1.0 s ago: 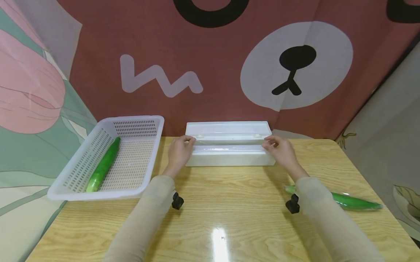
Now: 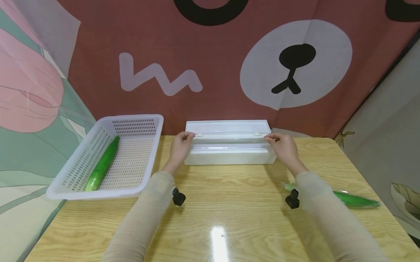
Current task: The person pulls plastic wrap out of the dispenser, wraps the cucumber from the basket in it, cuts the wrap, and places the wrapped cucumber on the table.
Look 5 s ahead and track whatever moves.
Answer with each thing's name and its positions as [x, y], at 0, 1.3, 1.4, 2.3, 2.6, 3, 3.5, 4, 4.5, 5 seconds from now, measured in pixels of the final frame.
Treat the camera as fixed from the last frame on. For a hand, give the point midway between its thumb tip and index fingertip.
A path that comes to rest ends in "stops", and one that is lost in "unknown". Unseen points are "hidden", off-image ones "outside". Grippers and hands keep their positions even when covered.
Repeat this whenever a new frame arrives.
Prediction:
clear plastic wrap sheet: [230, 141] [230, 136] [230, 136] [230, 133] [230, 132] [231, 130] [231, 127] [232, 125] [233, 122] [234, 118]
left hand: [196, 134] [194, 126] [194, 125] [193, 119] [193, 116] [193, 113] [192, 108] [192, 103] [191, 98] [191, 93]
right hand: [267, 137] [272, 125] [272, 124] [273, 117] [274, 115] [275, 113] [278, 108] [280, 103] [282, 97] [286, 91]

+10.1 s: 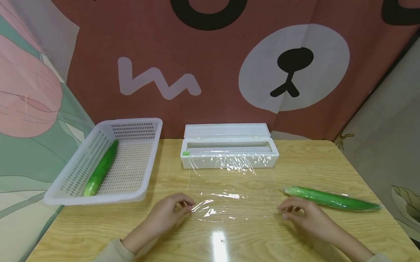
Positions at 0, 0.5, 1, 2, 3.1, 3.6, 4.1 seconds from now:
left hand: [194, 208] [199, 196] [197, 186] [169, 156] [141, 123] [129, 116] [118, 126]
right hand: [283, 213] [275, 205] [269, 197] [264, 194] [281, 189] [288, 186] [294, 184]

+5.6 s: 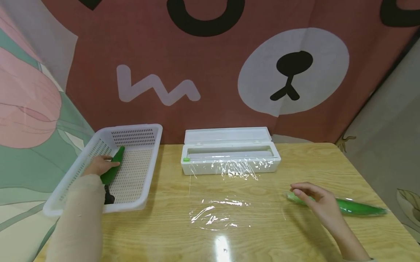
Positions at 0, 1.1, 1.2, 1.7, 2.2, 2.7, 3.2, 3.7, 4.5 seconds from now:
green cucumber: [108, 174] [113, 153] [114, 148] [120, 138] [131, 135] [144, 141] [161, 155] [185, 183] [220, 205]
left hand: [114, 162] [123, 138] [124, 134] [134, 122] [150, 122] [163, 134] [180, 152] [204, 182] [237, 208]

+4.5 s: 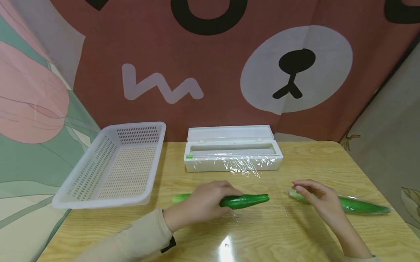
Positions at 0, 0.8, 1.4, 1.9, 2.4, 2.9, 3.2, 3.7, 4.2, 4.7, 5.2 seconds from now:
green cucumber: [222, 201] [238, 202] stops
left hand: [239, 204] [256, 206] [257, 205] [257, 202] [249, 196] [224, 204] [210, 210] [198, 219] [195, 224] [196, 221] [195, 215]
right hand: [297, 186] [297, 187] [296, 186] [295, 187] [297, 187] [299, 191] [300, 193] [296, 206] [290, 222] [286, 223] [289, 215]

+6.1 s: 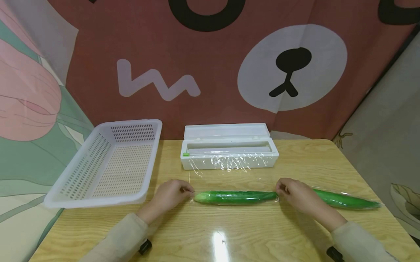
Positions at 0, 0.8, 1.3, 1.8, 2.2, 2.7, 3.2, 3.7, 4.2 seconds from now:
clear plastic wrap sheet: [233, 183] [233, 183] [233, 181] [232, 178] [231, 177] [231, 175] stops
green cucumber: [236, 197] [235, 197] [235, 194] [234, 189] [234, 187] [233, 183] [232, 178] stops
left hand: [195, 194] [203, 198] [204, 194] [203, 188] [204, 190] [203, 184] [204, 180] [201, 176] [189, 165]
right hand: [279, 192] [271, 198] [269, 194] [268, 189] [267, 192] [266, 184] [265, 177] [264, 178] [258, 176]

